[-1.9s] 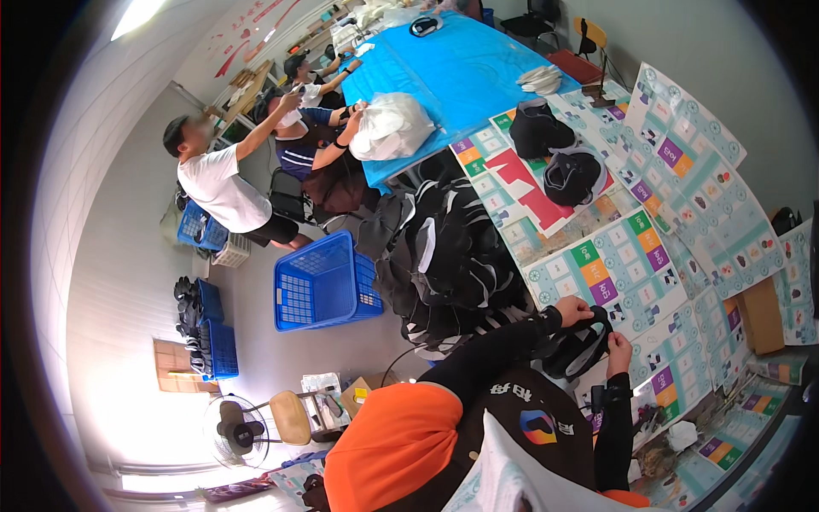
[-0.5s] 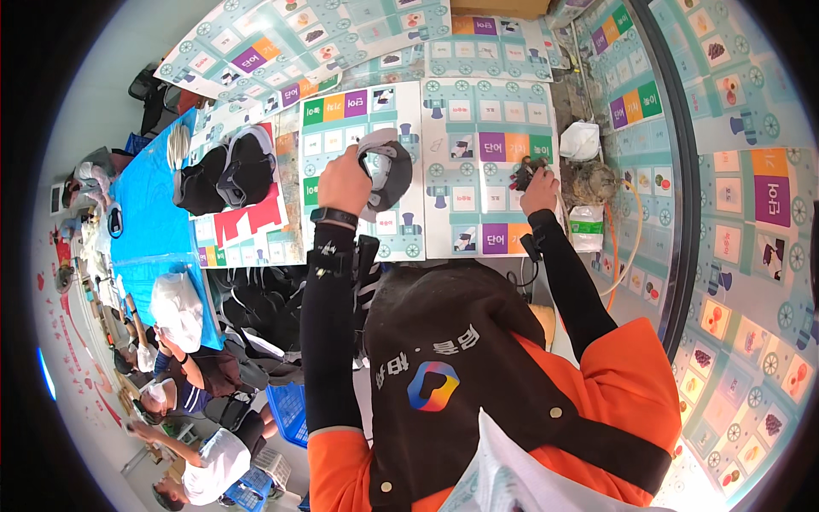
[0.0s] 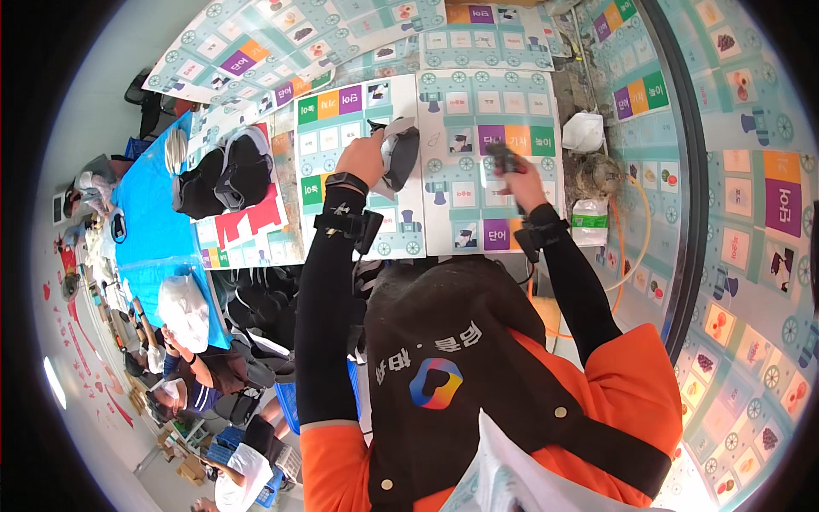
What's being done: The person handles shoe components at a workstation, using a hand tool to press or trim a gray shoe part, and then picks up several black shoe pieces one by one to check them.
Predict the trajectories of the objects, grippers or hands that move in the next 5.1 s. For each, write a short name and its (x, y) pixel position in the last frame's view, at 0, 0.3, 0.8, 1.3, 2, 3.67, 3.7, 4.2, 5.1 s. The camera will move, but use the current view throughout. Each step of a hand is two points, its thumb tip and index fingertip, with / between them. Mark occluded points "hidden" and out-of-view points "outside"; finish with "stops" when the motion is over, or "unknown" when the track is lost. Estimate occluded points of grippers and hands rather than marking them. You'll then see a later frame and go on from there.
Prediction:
black shoe upper with gray lining: (399, 154) (399, 154) (396, 154) (398, 156) (397, 157) (396, 150) (391, 152) (297, 205) (198, 191)
metal spray gun with hose: (503, 159) (437, 163) (426, 168) (422, 162) (427, 168) (418, 180) (414, 183) (497, 159) (457, 174)
left hand: (375, 155)/(379, 135) (373, 157)/(380, 134) (371, 157)/(378, 137) (372, 159)/(379, 138) (371, 162)/(378, 140) (373, 152)/(378, 135) (371, 156)/(373, 143) (248, 250)/(248, 240) (254, 191)/(253, 191)
right hand: (503, 175)/(498, 162) (443, 177)/(443, 173) (441, 177)/(444, 178) (435, 170)/(439, 171) (438, 180)/(440, 181) (435, 189)/(438, 190) (431, 193)/(433, 196) (515, 157)/(517, 137) (537, 196)/(535, 183)

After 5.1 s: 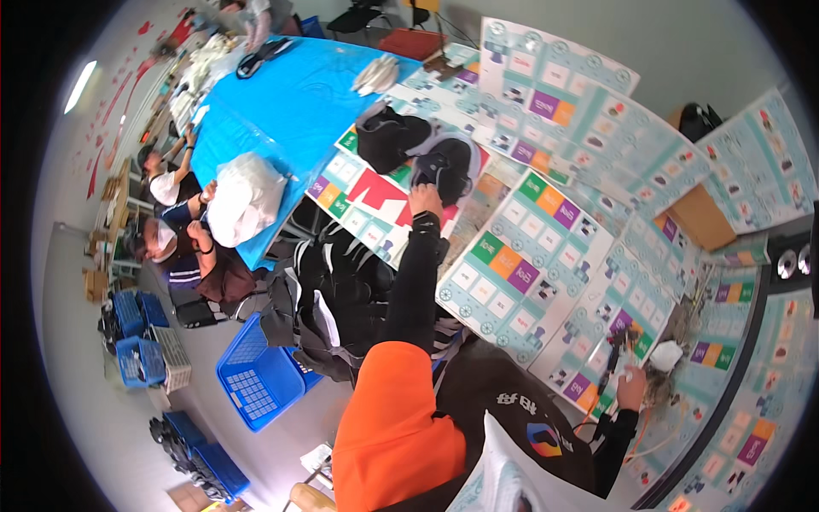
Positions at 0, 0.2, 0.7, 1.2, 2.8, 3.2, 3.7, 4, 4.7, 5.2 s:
black shoe upper with gray lining: (448, 168) (434, 169) (450, 188) (520, 306) (518, 331) (547, 270) (547, 294) (540, 270) (560, 287) (583, 288)
metal spray gun with hose: (622, 340) (622, 340) (622, 340) (622, 340) (622, 340) (622, 340) (622, 340) (622, 340) (614, 324) (622, 332)
left hand: (427, 196)/(425, 194) (422, 189)/(420, 189) (426, 207)/(419, 205) (527, 286)/(517, 255) (534, 278)/(526, 276) (476, 265)/(498, 267) (519, 272)/(515, 269) (508, 246)/(496, 244) (539, 273)/(545, 261) (566, 277)/(569, 264)
right hand: (621, 376)/(625, 366) (619, 373)/(622, 365) (600, 324)/(600, 315) (547, 296)/(538, 266) (551, 296)/(546, 275) (572, 277)/(572, 269) (570, 285)/(569, 275) (556, 288)/(554, 280) (592, 337)/(611, 328) (608, 340)/(612, 335)

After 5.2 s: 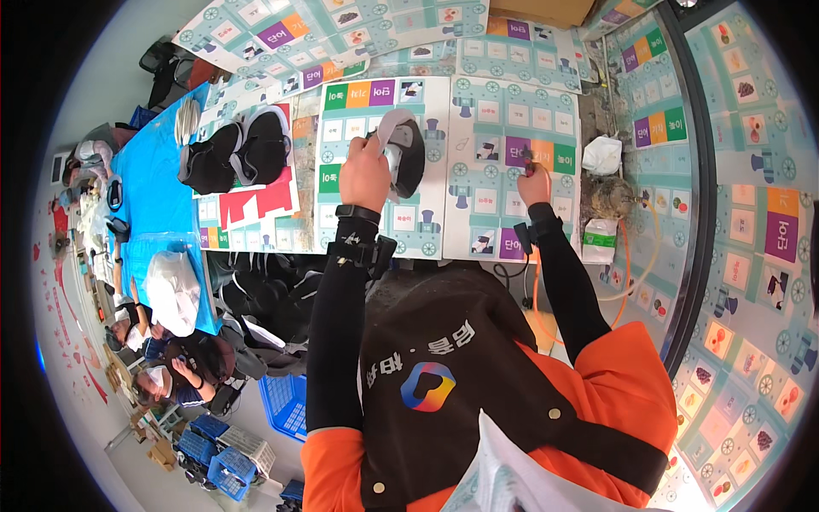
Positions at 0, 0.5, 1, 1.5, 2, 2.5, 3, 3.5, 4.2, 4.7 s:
black shoe upper with gray lining: (402, 154) (414, 164) (414, 165) (413, 168) (413, 168) (414, 165) (416, 159) (416, 161) (402, 160) (259, 201)
metal spray gun with hose: (529, 160) (454, 179) (452, 179) (446, 177) (443, 186) (447, 188) (449, 179) (458, 172) (438, 192) (511, 157)
left hand: (382, 154)/(379, 140) (396, 174)/(399, 153) (398, 175)/(401, 152) (397, 180)/(396, 160) (396, 179)/(393, 163) (396, 172)/(394, 158) (399, 163)/(400, 146) (397, 167)/(398, 146) (381, 170)/(380, 156) (220, 252)/(215, 257)
right hand: (524, 177)/(527, 169) (460, 200)/(460, 196) (461, 195)/(459, 193) (455, 190)/(453, 186) (454, 197)/(451, 193) (457, 195)/(453, 193) (458, 187)/(457, 185) (466, 186)/(464, 180) (449, 213)/(443, 203) (518, 158)/(517, 141)

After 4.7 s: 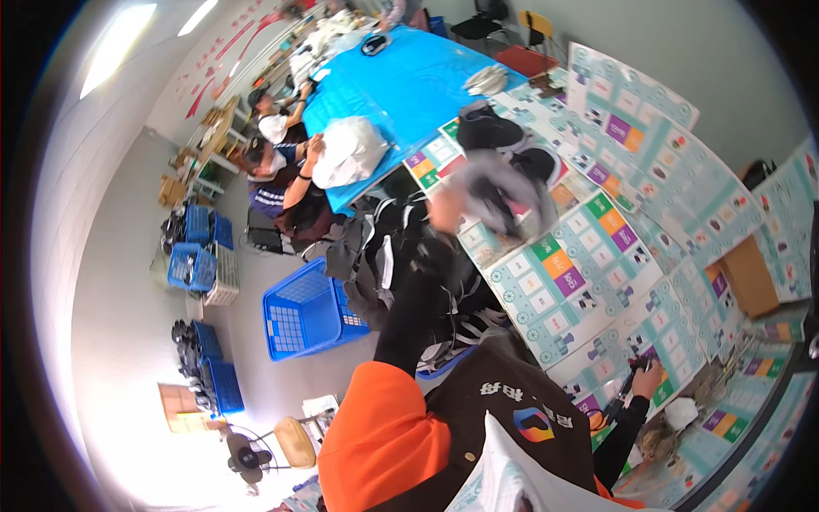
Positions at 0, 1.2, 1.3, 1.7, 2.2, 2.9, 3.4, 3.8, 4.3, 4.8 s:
black shoe upper with gray lining: (502, 196) (494, 130) stops
black shoe upper with gray lining: (537, 164) (537, 164) (537, 164) (537, 164) (537, 164) (553, 229) (562, 324) (552, 343) (551, 339) (549, 313)
left hand: (464, 190)/(454, 185) (484, 263)/(513, 276) (426, 268)/(473, 289) (427, 237)/(471, 226) (509, 214)/(507, 205) (564, 192)/(558, 186) (565, 318)/(570, 298) (558, 319)/(561, 312) (560, 313)/(558, 312) (551, 278)/(550, 278)
right hand: (643, 370)/(654, 360) (414, 268)/(348, 217) (416, 261)/(405, 182) (459, 252)/(451, 185) (544, 289)/(542, 277) (579, 279)/(591, 232) (591, 315)/(595, 293) (585, 325)/(587, 316) (582, 329)/(584, 325) (583, 302)/(586, 297)

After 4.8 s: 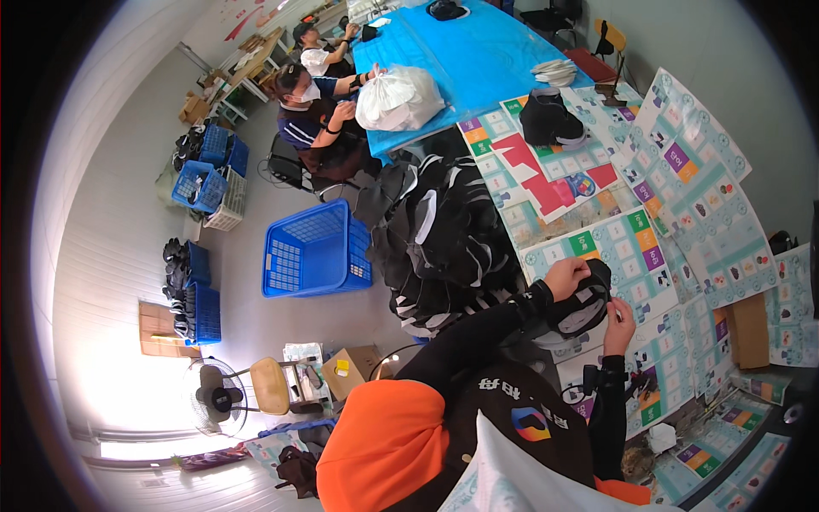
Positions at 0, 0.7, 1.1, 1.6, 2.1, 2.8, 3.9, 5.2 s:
black shoe upper with gray lining: (575, 307) (569, 296) (572, 289) (592, 266) (577, 303) (602, 286) (623, 279) (613, 286)
left hand: (586, 273)/(584, 273) (579, 258)/(577, 258) (581, 249)/(577, 252) (566, 231)/(568, 241) (589, 247)/(588, 252) (595, 269)/(585, 262) (609, 273)/(618, 261) (598, 269)/(595, 268)
right hand: (609, 304)/(612, 300) (612, 290)/(613, 285) (615, 277)/(617, 275) (603, 259)/(598, 264) (601, 287)/(615, 259) (616, 326)/(616, 321) (640, 382)/(648, 383) (635, 301)/(645, 295)

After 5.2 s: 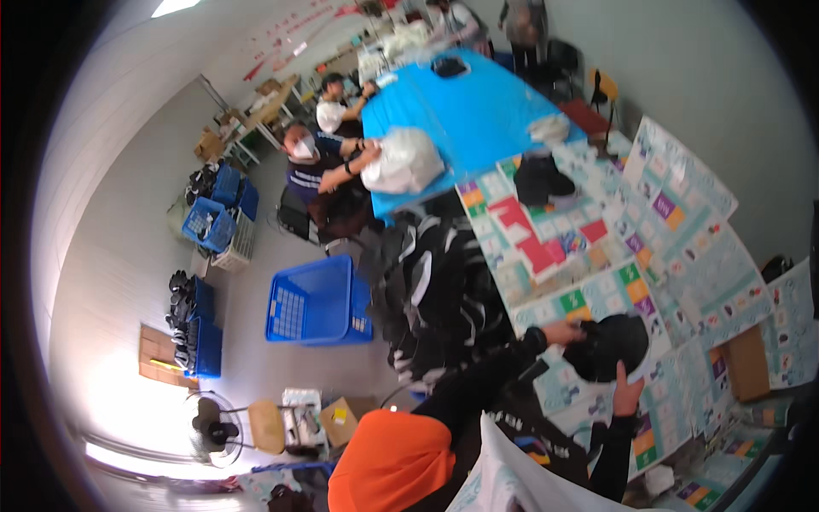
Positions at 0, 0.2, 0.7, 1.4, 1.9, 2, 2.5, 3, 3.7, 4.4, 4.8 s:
black shoe upper with gray lining: (607, 347) (615, 348) (639, 336) (637, 340) (631, 329) (624, 327) (615, 341) (610, 346) stops
metal spray gun with hose: hidden hidden hidden hidden hidden hidden (629, 434) (628, 426) (617, 380) (620, 372) (617, 372)
left hand: (594, 330)/(592, 329) (593, 341)/(593, 342) (608, 316)/(616, 321) (585, 290)/(581, 254) (571, 285)/(607, 242) (623, 298)/(629, 254) (617, 331)/(615, 325) (609, 329)/(616, 322) (610, 341)/(617, 331) stops
right hand: (627, 360)/(639, 354) (626, 370)/(634, 362) (630, 372)/(637, 364) (630, 362)/(638, 361) (625, 349)/(633, 355) (620, 348)/(629, 350) (600, 382)/(613, 364) (617, 433)/(636, 435) (603, 395)/(602, 389) (609, 388)/(611, 383) (607, 382)/(607, 378)

